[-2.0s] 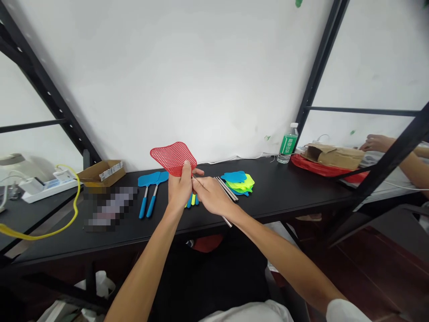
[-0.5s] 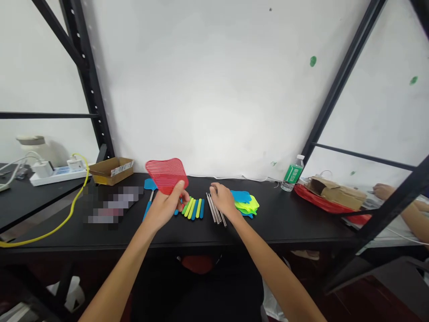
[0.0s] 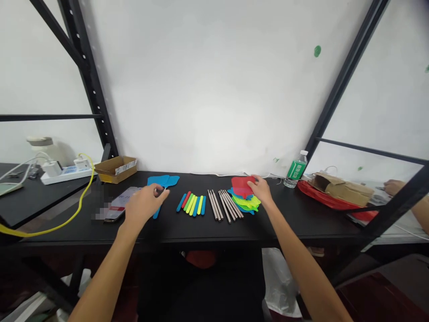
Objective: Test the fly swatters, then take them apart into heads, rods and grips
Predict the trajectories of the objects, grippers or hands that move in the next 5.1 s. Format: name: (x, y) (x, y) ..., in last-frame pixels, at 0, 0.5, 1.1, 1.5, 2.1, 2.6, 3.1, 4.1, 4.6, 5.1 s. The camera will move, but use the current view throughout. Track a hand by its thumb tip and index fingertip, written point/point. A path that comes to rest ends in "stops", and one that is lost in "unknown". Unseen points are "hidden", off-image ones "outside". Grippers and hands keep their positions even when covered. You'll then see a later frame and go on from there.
red swatter head: (243, 185) (237, 194) (237, 190) stops
blue swatter head: (172, 181) (169, 180) (249, 168) (254, 169) (247, 163) (205, 176) (155, 167) (185, 177) (204, 186) (246, 194)
metal rod: (166, 192) (165, 192) (227, 190) (241, 193) (241, 203) (231, 224) (232, 221) (224, 209) hidden hidden
blue grip: (156, 214) (162, 203) (198, 208) (231, 212) (178, 194) (177, 202) stops
left hand: (169, 193)/(162, 193) (165, 201)/(156, 204) (214, 208)/(213, 206) (237, 212)/(232, 222) (179, 205)/(174, 194) (206, 197)/(210, 195) (173, 180)/(175, 182) (193, 195)/(195, 200) (212, 204)/(210, 214) (166, 204)/(157, 200)
right hand: (247, 183)/(248, 177) (249, 189)/(248, 187) (227, 177)/(226, 180) (245, 171)/(241, 184) (242, 179)/(241, 181) (217, 194)/(218, 205) (217, 193)/(216, 199) (223, 194)/(220, 189) (222, 181)/(217, 183) (255, 187)/(254, 185)

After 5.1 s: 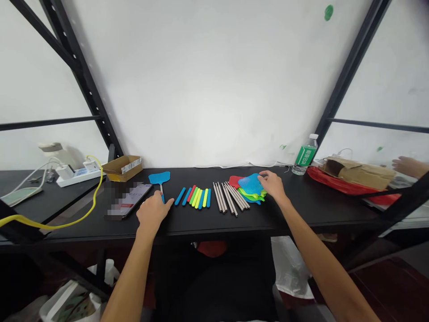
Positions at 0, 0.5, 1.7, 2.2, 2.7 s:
blue swatter head: (160, 178) (229, 145) (266, 150) (250, 152) (199, 168)
metal rod: (162, 189) (212, 169) (255, 187) (248, 195) (233, 216)
blue grip: (163, 199) (203, 183) (189, 183) (191, 192) (190, 193)
left hand: (171, 198)/(162, 194) (201, 193)/(204, 182) (190, 195)/(190, 183) (198, 190)/(199, 186) (208, 173)/(214, 181)
right hand: (260, 176)/(260, 174) (239, 168)/(237, 172) (257, 163)/(258, 165) (245, 167)/(245, 172) (212, 189)/(216, 201)

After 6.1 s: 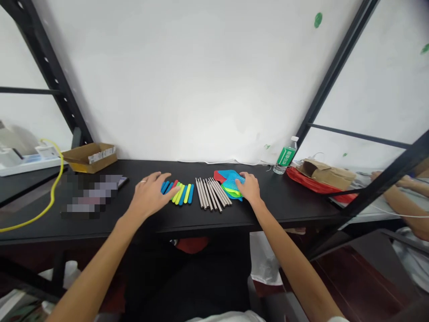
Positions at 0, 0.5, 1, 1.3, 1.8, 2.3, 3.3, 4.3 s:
blue swatter head: (231, 179) (227, 176) (222, 173) (222, 173) (230, 170) (251, 170) (242, 172) (243, 171)
left hand: (178, 185)/(171, 175) (194, 199)/(189, 185) (194, 192)/(190, 180) (192, 191)/(190, 180) (194, 192)/(188, 181) (228, 205)/(229, 194) (224, 203)/(221, 193) (224, 205)/(220, 192)
right hand: (238, 179)/(240, 174) (224, 186)/(230, 176) (219, 183)/(223, 174) (220, 181)/(225, 173) (233, 172)/(237, 167) (251, 173)/(250, 168) (245, 169)/(241, 170) (244, 170)/(240, 170)

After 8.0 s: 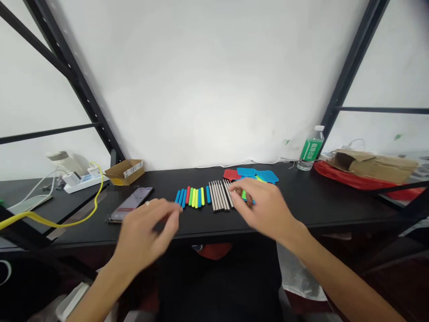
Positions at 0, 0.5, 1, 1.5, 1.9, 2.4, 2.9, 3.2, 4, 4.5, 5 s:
green grip: (191, 197) (191, 197) (191, 195) (189, 195) (216, 194) (220, 195) stops
metal rod: hidden (236, 195) (235, 194) (235, 194) (251, 178) (253, 184) (253, 182) (251, 183) (248, 183) (245, 184) (242, 186)
left hand: (175, 206)/(176, 204) (176, 200)/(172, 201) (191, 203)/(186, 208) (184, 201)/(181, 205) (200, 200)/(199, 205) (207, 202)/(205, 206) (208, 201)/(205, 205) (208, 200)/(206, 204) (209, 199)/(208, 203) (210, 198)/(209, 202) (210, 199)/(212, 207)
right hand: (235, 188)/(234, 187) (238, 191)/(239, 190) (234, 193)/(235, 187) (232, 193)/(237, 192) (248, 177)/(248, 180) (251, 180)/(248, 183) (253, 179)/(250, 182) (253, 179)/(250, 182) (244, 180)/(243, 188) (240, 182)/(237, 188) (239, 182)/(236, 188)

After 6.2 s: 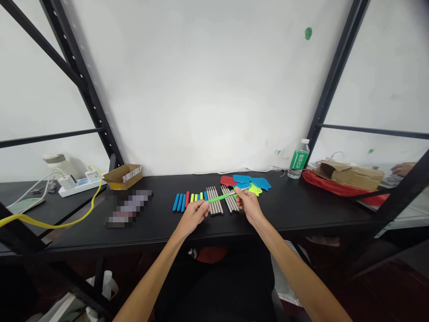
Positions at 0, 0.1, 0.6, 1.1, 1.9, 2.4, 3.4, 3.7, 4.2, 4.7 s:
metal rod: (237, 191) (237, 192) (230, 194) (220, 185) (222, 186) stops
green swatter head: (241, 198) (241, 198) (241, 198) (241, 198) (241, 199) (241, 199) (245, 198) (248, 193) (255, 208) (256, 207)
right hand: (236, 187)/(237, 197) (236, 187)/(237, 198) (228, 193)/(228, 201) (245, 204)/(250, 195) (244, 205)/(249, 199) (242, 205)/(248, 189) (254, 203)/(253, 195) (262, 193)/(261, 198) (257, 191)/(258, 195) (258, 202)/(255, 197)

